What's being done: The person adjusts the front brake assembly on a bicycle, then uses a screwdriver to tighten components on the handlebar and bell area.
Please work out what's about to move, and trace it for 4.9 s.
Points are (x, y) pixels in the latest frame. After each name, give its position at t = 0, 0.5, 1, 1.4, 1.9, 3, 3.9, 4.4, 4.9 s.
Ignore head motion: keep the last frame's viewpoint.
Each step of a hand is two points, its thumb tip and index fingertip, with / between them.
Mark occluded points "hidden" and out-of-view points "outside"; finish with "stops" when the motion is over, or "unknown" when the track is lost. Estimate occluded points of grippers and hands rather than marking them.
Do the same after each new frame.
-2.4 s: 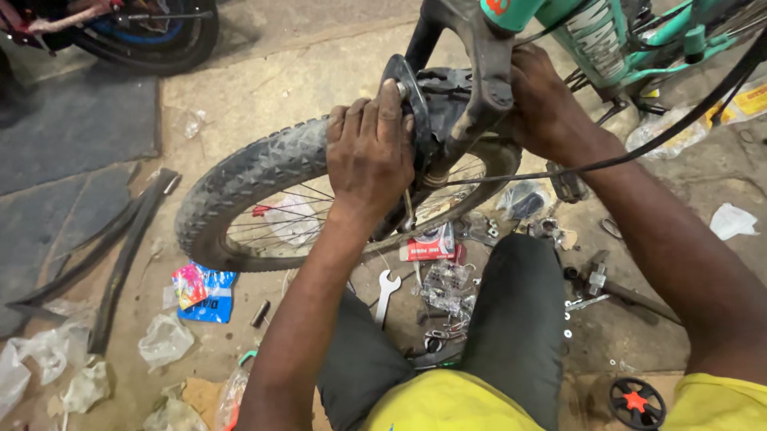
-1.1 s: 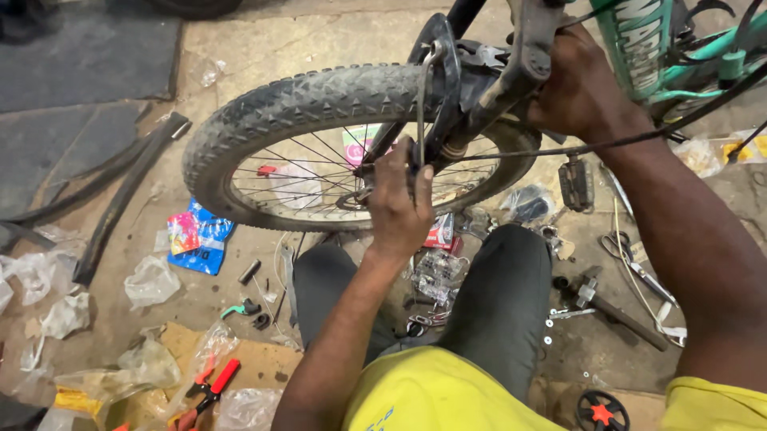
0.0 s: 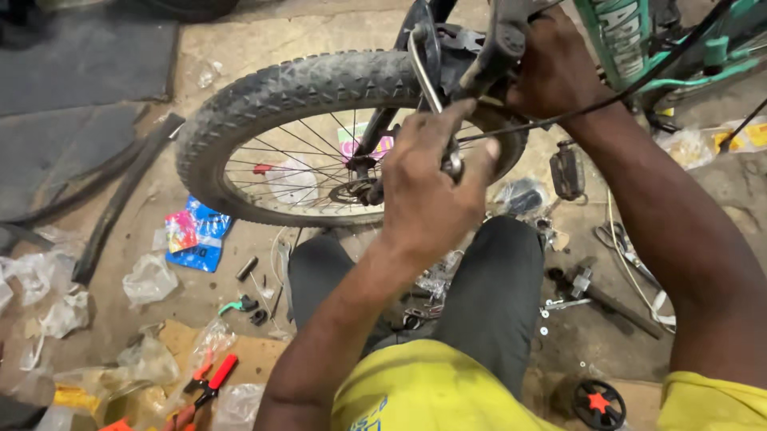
L-shaped metal socket wrench: (430, 96) (411, 21) (403, 44) (408, 39) hidden hidden hidden (395, 55) (394, 55)
metal pliers: (471, 40) (474, 41) (472, 47) (470, 48) (475, 49) hidden hidden (359, 245) (359, 245)
left hand: (482, 147)/(464, 102) (409, 15)/(401, 16) (383, 30)/(396, 31) (400, 54)/(407, 33) (396, 28)/(396, 19) (423, 37)/(420, 20) unknown
right hand: (488, 76)/(499, 55) (513, 69)/(501, 36) (513, 77)/(503, 49) (510, 78)/(498, 58) (511, 82)/(501, 51) (522, 93)/(509, 75) (468, 219)/(462, 204) (456, 67)/(457, 46) (446, 58)/(446, 48)

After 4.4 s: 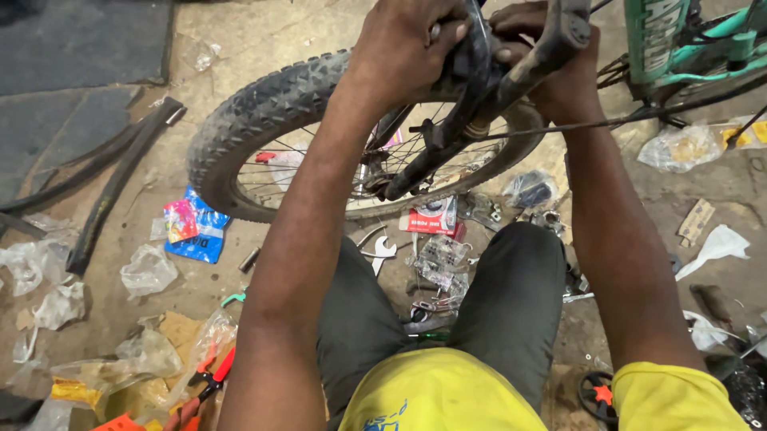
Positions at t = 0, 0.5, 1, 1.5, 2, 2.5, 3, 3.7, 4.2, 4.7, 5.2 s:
L-shaped metal socket wrench: (434, 32) (434, 32) (435, 35) (434, 34) (431, 35) (428, 34) (439, 48) (421, 9) (424, 20) (425, 24) (426, 27)
black plastic mudguard: (500, 65) (498, 61) (499, 70) (496, 69) (494, 73) (497, 75) (502, 84) (505, 74) (508, 78) stops
left hand: (463, 28)/(459, 12) (461, 26)/(455, 10) (459, 28)/(458, 8) (462, 24)/(446, 14) (459, 25)/(449, 18) (459, 30)/(447, 24) (468, 41)/(459, 31) (464, 49)/outside (469, 53)/outside stops
right hand: (498, 47)/(502, 23) (485, 37)/(485, 27) (480, 40)/(479, 21) (471, 43)/(475, 28) (481, 36)/(475, 28) (479, 39)/(474, 19) (489, 51)/outside (489, 49)/outside (488, 48)/outside (489, 52)/outside (492, 55)/outside

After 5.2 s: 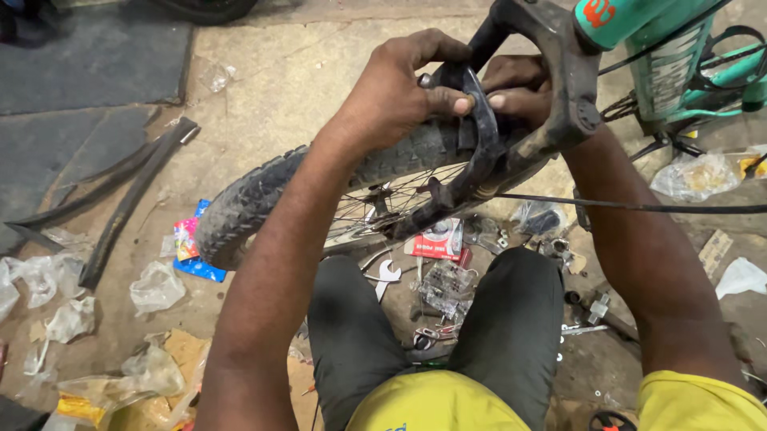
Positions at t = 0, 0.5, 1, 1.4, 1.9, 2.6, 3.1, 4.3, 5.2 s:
right hand: (491, 105)/(495, 23) (490, 111)/(486, 77) (491, 103)/(494, 24) (495, 112)/(496, 29) (492, 110)/(484, 29) (485, 115)/(481, 51) (492, 109)/(499, 29) stops

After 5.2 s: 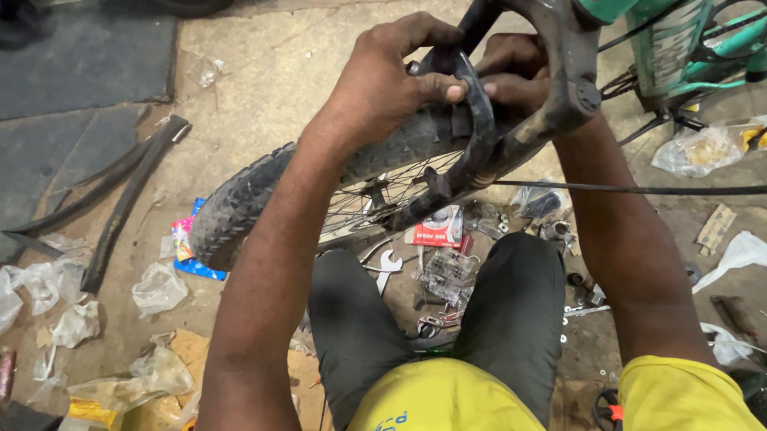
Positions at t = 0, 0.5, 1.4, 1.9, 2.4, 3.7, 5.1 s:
right hand: (488, 92)/(490, 6) (481, 101)/(484, 31) (483, 102)/(478, 50) (482, 101)/(479, 46) (485, 101)/(479, 89) (487, 99)/(485, 84) (498, 96)/(491, 77)

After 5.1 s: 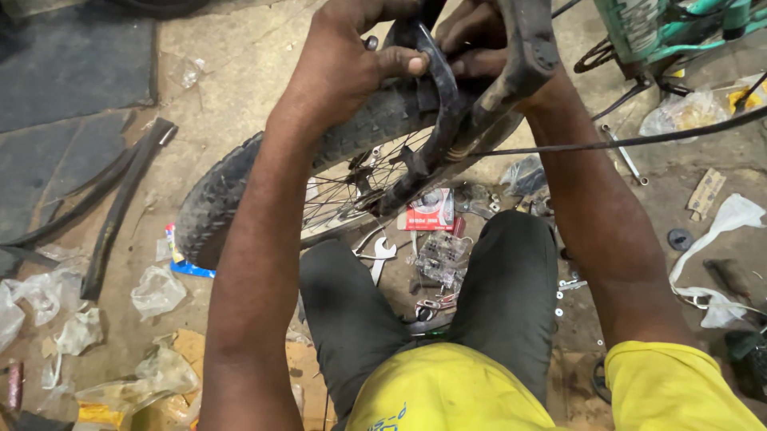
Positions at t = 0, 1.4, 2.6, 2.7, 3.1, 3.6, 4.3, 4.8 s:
right hand: (460, 68)/(452, 50) (449, 64)/(439, 49) (443, 79)/(439, 7) (445, 78)/(433, 34) (446, 70)/(436, 47) (450, 64)/(438, 28) (454, 69)/outside (453, 69)/(439, 29)

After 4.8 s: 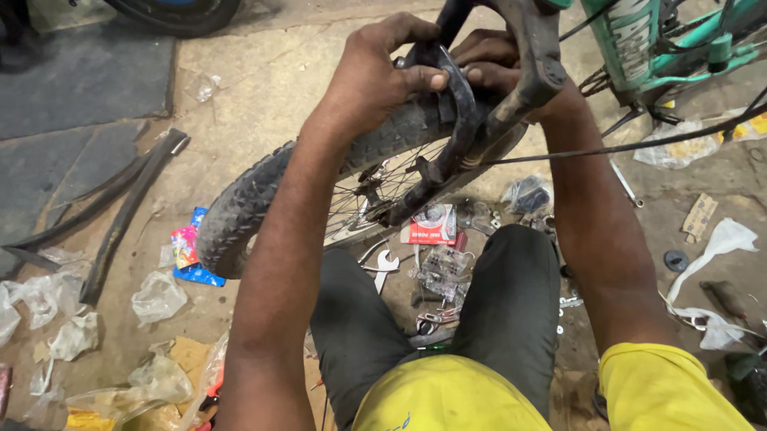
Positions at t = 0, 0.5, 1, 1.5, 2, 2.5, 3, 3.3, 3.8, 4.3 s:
right hand: (469, 80)/(457, 43) (467, 81)/(457, 65) (467, 76)/(454, 49) (467, 86)/(461, 35) (464, 83)/(452, 36) (466, 85)/(461, 24) (473, 88)/(460, 71) (469, 78)/(454, 59) (465, 87)/(459, 66) (472, 76)/(463, 29)

